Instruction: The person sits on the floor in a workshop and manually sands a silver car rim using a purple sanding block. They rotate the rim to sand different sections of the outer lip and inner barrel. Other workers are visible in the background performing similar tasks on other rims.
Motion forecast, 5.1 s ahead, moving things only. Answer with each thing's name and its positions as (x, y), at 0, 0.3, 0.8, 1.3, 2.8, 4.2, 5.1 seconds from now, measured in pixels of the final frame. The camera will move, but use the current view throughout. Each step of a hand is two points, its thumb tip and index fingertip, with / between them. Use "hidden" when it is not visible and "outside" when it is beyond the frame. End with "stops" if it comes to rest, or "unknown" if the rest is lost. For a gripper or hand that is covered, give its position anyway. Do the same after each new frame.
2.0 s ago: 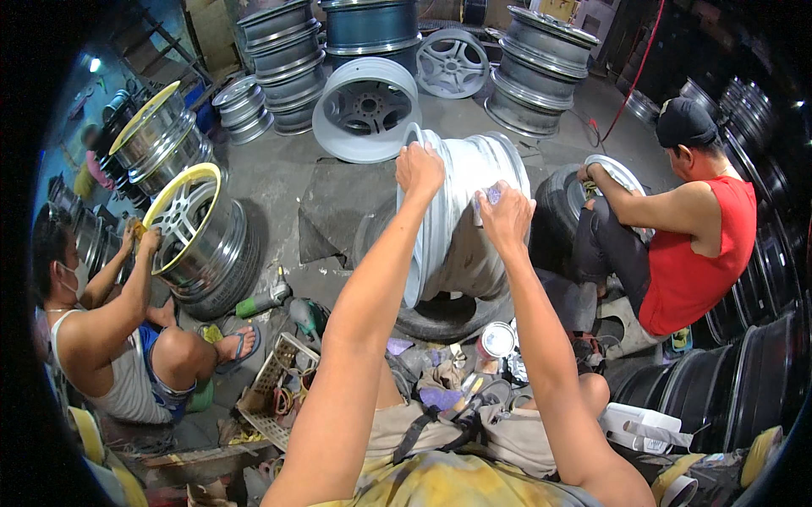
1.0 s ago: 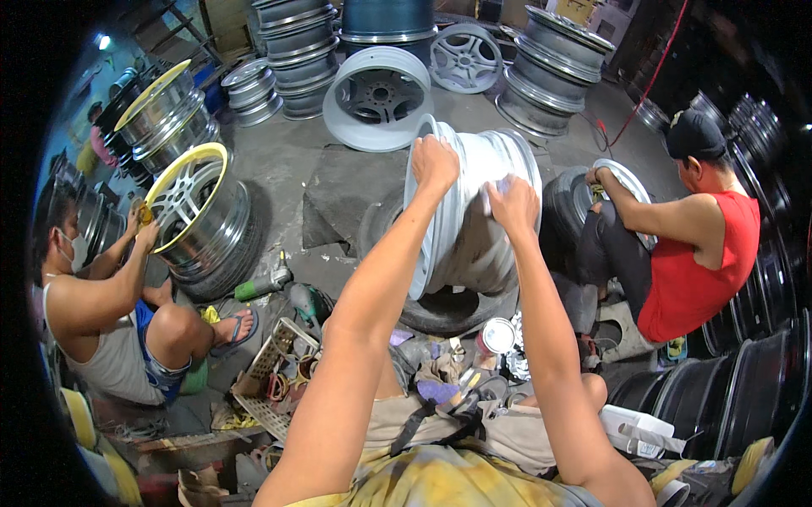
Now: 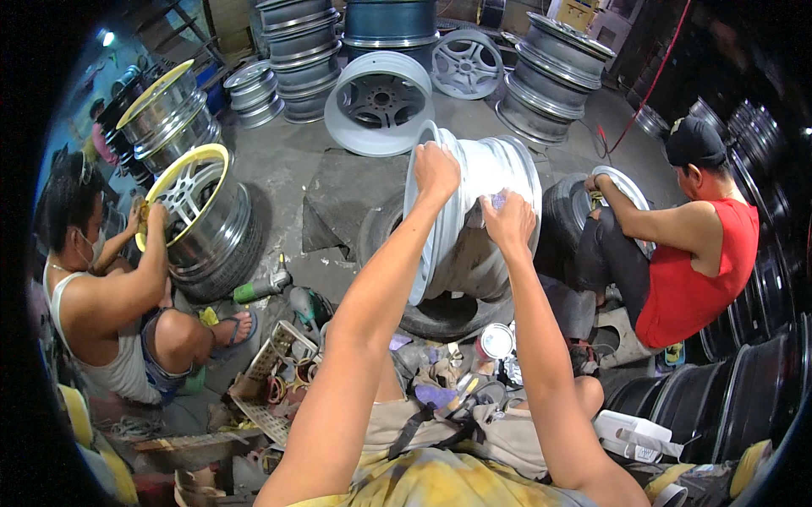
purple sanding block: (495, 204) (493, 202) (495, 195) (510, 183) (498, 198) (481, 169) (487, 315)
left hand: (444, 144)/(436, 150) (445, 146)/(437, 151) (447, 142)/(438, 149) (448, 143)/(439, 148) (444, 142)/(434, 148) (446, 142)/(437, 148) (424, 143)/(416, 154)
right hand: (485, 191)/(499, 193) (486, 190)/(500, 191) (492, 182)/(506, 184) (499, 181)/(513, 184) (491, 205)/(492, 192) (485, 176)/(481, 167) (492, 323)/(488, 313)

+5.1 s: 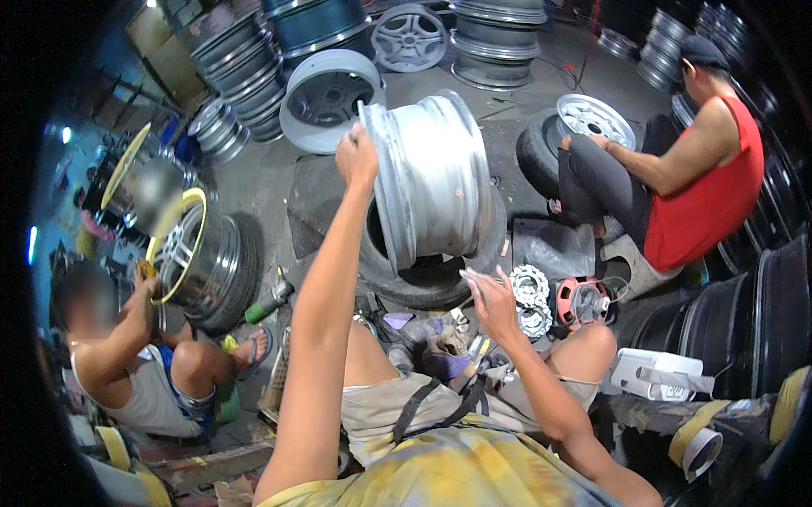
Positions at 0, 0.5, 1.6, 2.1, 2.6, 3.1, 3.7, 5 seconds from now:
purple sanding block: (469, 276) (458, 302) (455, 312) (454, 314) (467, 302) (428, 134) (435, 132) (417, 138)
left hand: (361, 128)/(361, 139) (383, 255)/(384, 260) (414, 161)/(409, 138) (432, 157)/(410, 120) (431, 143)/(410, 113) (375, 111)/(357, 111) (375, 113)/(370, 127) (381, 114)/(378, 128)
right hand: (475, 283)/(471, 274) (462, 293)/(462, 299) (446, 319)/(456, 309) (447, 321)/(453, 309) (460, 305)/(466, 300) (426, 139)/(431, 130) (428, 133)/(432, 129) (411, 137)/(417, 133)

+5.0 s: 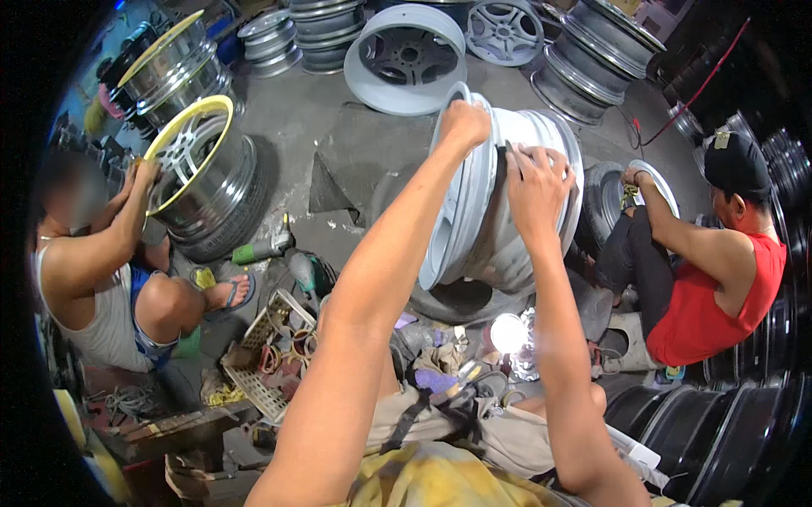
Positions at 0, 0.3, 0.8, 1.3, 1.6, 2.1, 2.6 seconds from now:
silver car rim: (502, 196) (508, 200) (507, 199) (479, 186) stops
purple sanding block: (518, 152) (532, 133) (534, 280) (521, 297) stops
left hand: (484, 104)/(470, 115) (492, 102)/(468, 111) (477, 95)/(459, 103) (457, 89)/(430, 93) stops
right hand: (514, 149)/(518, 146) (526, 138)/(531, 134) (540, 280)/(529, 284) (521, 301)/(518, 298) stops

